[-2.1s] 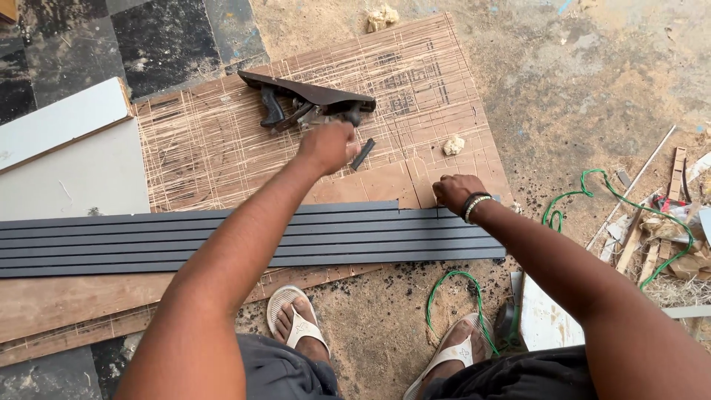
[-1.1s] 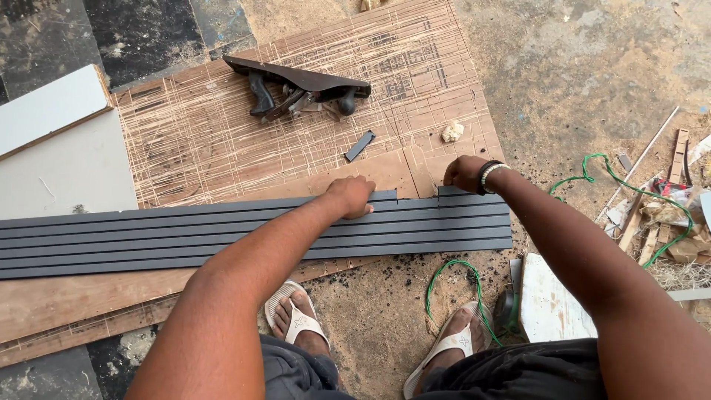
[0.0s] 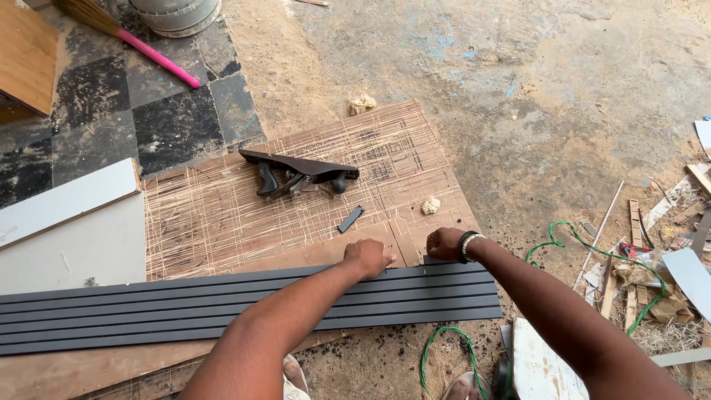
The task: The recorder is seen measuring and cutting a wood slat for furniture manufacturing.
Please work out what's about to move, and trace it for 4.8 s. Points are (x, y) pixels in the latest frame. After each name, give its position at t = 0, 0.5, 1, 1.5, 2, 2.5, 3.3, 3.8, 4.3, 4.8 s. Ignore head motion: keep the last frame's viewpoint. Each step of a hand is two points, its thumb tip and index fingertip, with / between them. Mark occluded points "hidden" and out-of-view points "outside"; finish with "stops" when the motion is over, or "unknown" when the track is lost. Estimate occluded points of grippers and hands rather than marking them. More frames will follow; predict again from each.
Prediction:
left hand: (391, 250)/(381, 253) (387, 269)/(384, 264) (381, 237)/(383, 246) (387, 248)/(378, 254) (432, 134)/(413, 132) (387, 15)/(380, 13) (422, 98)/(389, 90) (370, 82)/(370, 113) (394, 84)/(390, 92) (381, 93)/(382, 94)
right hand: (431, 253)/(432, 253) (435, 253)/(435, 253) (431, 240)/(437, 257) (435, 253)/(438, 256) (398, 187)/(404, 191) (371, 140)/(378, 69) (379, 148)/(397, 78) (376, 153)/(372, 93) (399, 99)/(389, 119) (408, 94)/(394, 98)

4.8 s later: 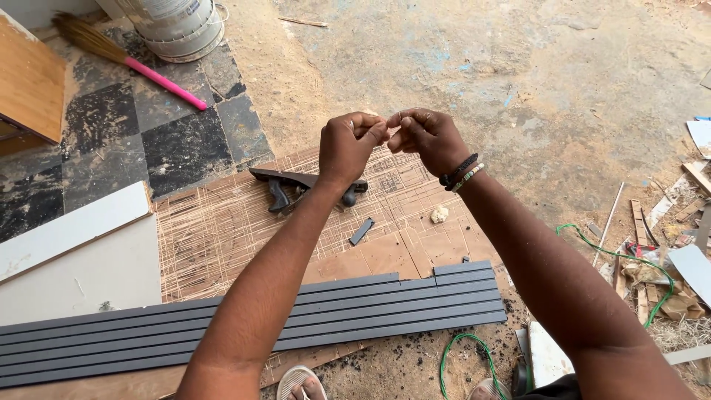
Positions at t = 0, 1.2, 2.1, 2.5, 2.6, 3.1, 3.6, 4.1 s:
left hand: (381, 121)/(382, 121) (378, 122)/(383, 125) (402, 146)/(385, 146) (386, 129)/(390, 132) (373, 123)/(383, 132) (398, 150)/(388, 146) (391, 138)/(381, 142) (386, 123)/(383, 137)
right hand: (406, 119)/(392, 124) (407, 143)/(393, 132) (398, 140)/(406, 145) (423, 110)/(425, 135) (428, 106)/(429, 138) (423, 117)/(385, 148) (424, 113)/(378, 147) (408, 119)/(387, 147)

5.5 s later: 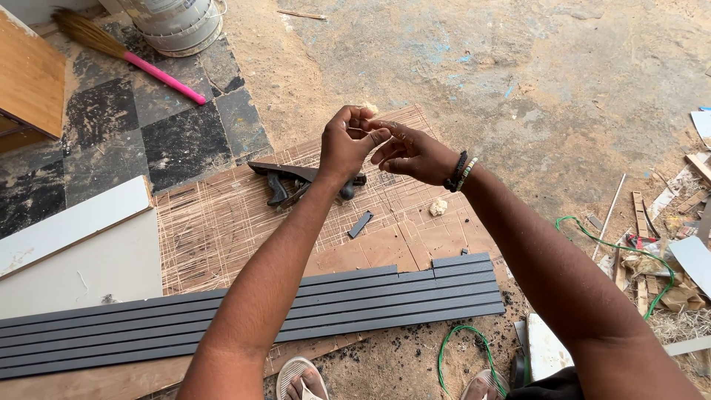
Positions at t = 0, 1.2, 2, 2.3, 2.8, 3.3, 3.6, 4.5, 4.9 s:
left hand: (387, 131)/(371, 120) (407, 151)/(405, 159) (413, 147)/(410, 163) (410, 140)/(403, 167) (391, 136)/(398, 146) (388, 128)/(389, 156) (391, 137)/(397, 153) (388, 124)/(396, 145) (385, 119)/(393, 139)
right hand: (384, 163)/(372, 123) (389, 159)/(387, 140) (397, 152)/(398, 148) (402, 142)/(407, 154) (408, 121)/(394, 145) (397, 127)/(389, 157) (387, 159)/(382, 129) (382, 158)/(382, 143) (380, 155)/(380, 132)

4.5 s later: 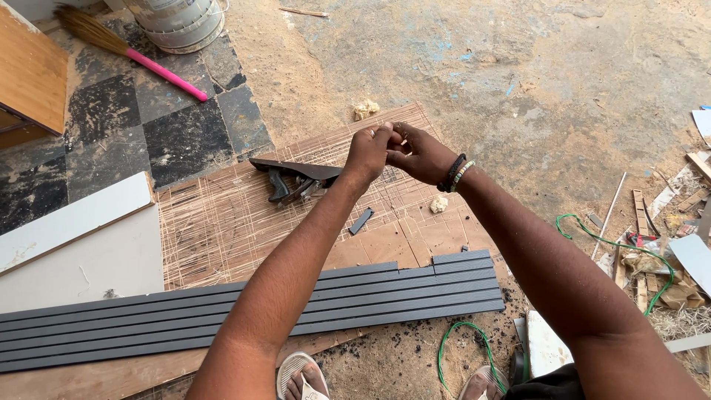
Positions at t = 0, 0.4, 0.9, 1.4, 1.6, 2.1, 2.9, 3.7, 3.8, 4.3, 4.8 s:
left hand: (390, 123)/(397, 144) (387, 118)/(395, 138) (384, 121)/(389, 141) (364, 114)/(378, 119) (377, 119)/(382, 120) (392, 124)/(397, 145) (401, 122)/(398, 131) (398, 126)/(403, 135) (397, 129)/(403, 139) (387, 123)/(391, 145) (395, 134)/(392, 141)
right hand: (383, 157)/(384, 141) (381, 153)/(382, 130) (386, 147)/(380, 124) (392, 138)/(389, 115) (398, 130)/(390, 138) (405, 115)/(406, 152) (403, 125)/(410, 126) (405, 131)/(412, 136) (402, 132)/(410, 140) (400, 135)/(394, 140) (405, 121)/(393, 119)

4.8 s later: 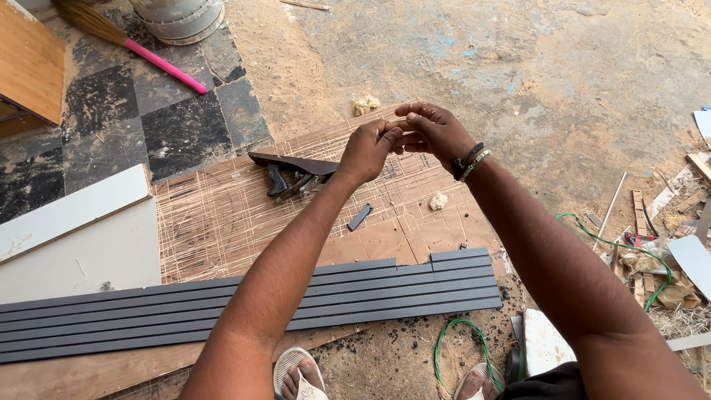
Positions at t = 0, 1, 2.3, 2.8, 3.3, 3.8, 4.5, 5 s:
left hand: (400, 129)/(397, 136) (393, 119)/(398, 135) (396, 100)/(391, 47) (457, 131)/(437, 64) (491, 162)/(463, 80) (409, 93)/(416, 41) (468, 143)/(450, 101) (461, 171)/(433, 135)
right hand: (411, 115)/(399, 113) (404, 111)/(393, 109) (425, 113)/(394, 96) (470, 75)/(439, 30) (497, 59)/(455, 51) (445, 84)/(403, 69) (404, 117)/(382, 106) (390, 125)/(386, 115)

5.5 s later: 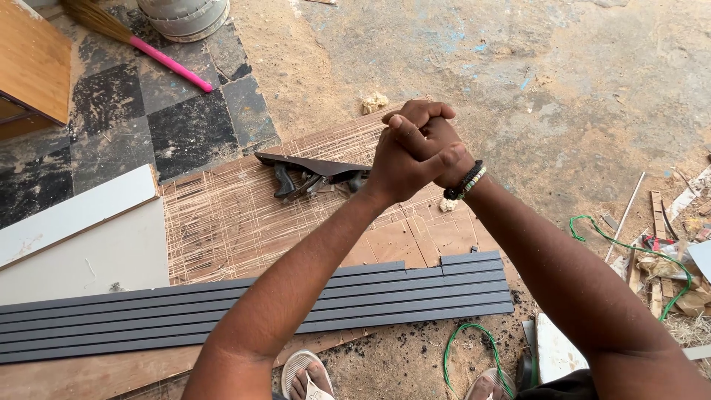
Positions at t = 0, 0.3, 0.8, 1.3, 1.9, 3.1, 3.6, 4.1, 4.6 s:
left hand: (470, 166)/(455, 129) (453, 111)/(450, 115) (416, 97)/(431, 82) (442, 132)/(429, 70) (492, 146)/(470, 75) (408, 111)/(433, 77) (460, 115)/(463, 137) (444, 128)/(445, 133) (439, 134)/(435, 135)
right hand: (395, 123)/(392, 136) (414, 112)/(409, 120) (403, 123)/(396, 97) (413, 116)/(390, 107) (486, 85)/(443, 79) (443, 131)/(425, 66) (441, 142)/(396, 142) (414, 114)/(398, 137) (443, 86)/(418, 109)

